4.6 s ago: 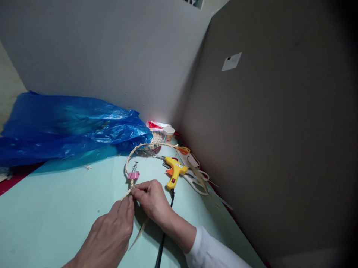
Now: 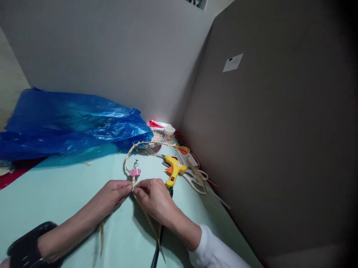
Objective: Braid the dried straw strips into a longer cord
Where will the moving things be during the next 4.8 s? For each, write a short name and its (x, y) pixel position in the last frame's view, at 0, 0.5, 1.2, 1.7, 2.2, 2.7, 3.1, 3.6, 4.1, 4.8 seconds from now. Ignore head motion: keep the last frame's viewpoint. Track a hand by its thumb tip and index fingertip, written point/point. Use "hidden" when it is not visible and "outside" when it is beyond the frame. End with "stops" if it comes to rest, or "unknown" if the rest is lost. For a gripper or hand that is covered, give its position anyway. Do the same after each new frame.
left hand: (141, 185)/(130, 196) (136, 187)/(128, 200) (138, 188)/(130, 201) (134, 193)/(129, 192) (128, 194)/(124, 212) (139, 215)/(135, 223) (134, 190)/(133, 194) (139, 194)/(133, 202) (136, 190)/(134, 198) (136, 194)/(130, 195)
right hand: (136, 191)/(133, 203) (130, 212)/(129, 202) (133, 186)/(131, 186) (133, 191)/(129, 207) (134, 194)/(132, 207) (130, 192)/(130, 206) (132, 196)/(126, 206) (140, 198)/(134, 206) (112, 238)/(113, 230) (132, 193)/(128, 203)

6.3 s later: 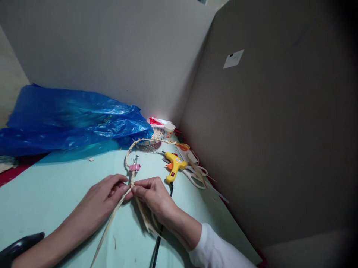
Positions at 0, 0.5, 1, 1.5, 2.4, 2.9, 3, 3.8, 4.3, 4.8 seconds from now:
left hand: (131, 185)/(129, 186) (138, 190)/(131, 200) (136, 187)/(135, 194) (138, 190)/(133, 191) (130, 193)/(122, 207) (133, 205)/(131, 223) (129, 194)/(123, 211) (138, 193)/(131, 202) (134, 193)/(134, 197) (133, 197)/(130, 195)
right hand: (131, 190)/(124, 202) (138, 195)/(134, 203) (119, 229)/(117, 222) (132, 185)/(129, 192) (135, 192)/(141, 205) (128, 195)/(127, 202) (128, 193)/(124, 202) (139, 198)/(137, 202) (121, 212)/(119, 215) (133, 191)/(132, 204)

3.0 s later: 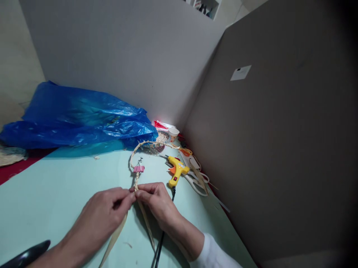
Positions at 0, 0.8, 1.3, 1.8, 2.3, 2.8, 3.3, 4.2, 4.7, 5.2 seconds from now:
left hand: (133, 195)/(126, 212) (141, 195)/(133, 203) (138, 195)/(137, 199) (136, 198)/(132, 196) (133, 197)/(127, 212) (141, 216)/(134, 230) (141, 193)/(135, 199) (139, 196)/(132, 208) (138, 200)/(133, 195) (134, 203)/(127, 226)
right hand: (132, 194)/(128, 202) (141, 200)/(138, 204) (124, 213)/(121, 215) (136, 193)/(134, 205) (137, 197)/(142, 209) (131, 198)/(130, 210) (133, 199)/(122, 209) (141, 187)/(136, 191) (134, 197)/(134, 213) (135, 197)/(131, 213)

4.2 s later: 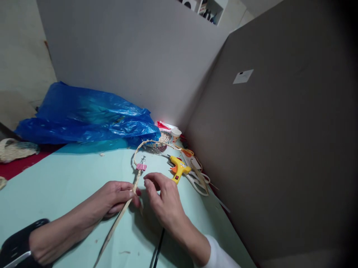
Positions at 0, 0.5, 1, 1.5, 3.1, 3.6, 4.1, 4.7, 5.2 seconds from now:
wide dried straw strip: (201, 179) (201, 179) (201, 179) (201, 179) (201, 179) (198, 175) (187, 189) (155, 202) (146, 206)
left hand: (142, 192)/(135, 203) (141, 195)/(136, 191) (138, 199)/(130, 220) (134, 191)/(123, 209) unknown
right hand: (144, 184)/(140, 187) (138, 193)/(137, 208) (138, 193)/(135, 208) (134, 191)/(130, 201) (139, 203)/(137, 209) (190, 164)/(192, 165) (172, 166)/(169, 169) (143, 179)/(152, 180) (146, 187)/(150, 180)

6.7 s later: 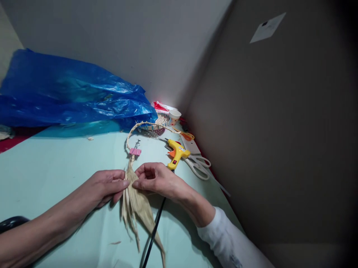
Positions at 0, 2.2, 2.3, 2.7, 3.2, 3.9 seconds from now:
wide dried straw strip: (139, 203) (128, 213) (128, 214) (127, 215) (124, 209) (124, 207)
narrow dried straw piece: hidden hidden (244, 119) (212, 180) stops

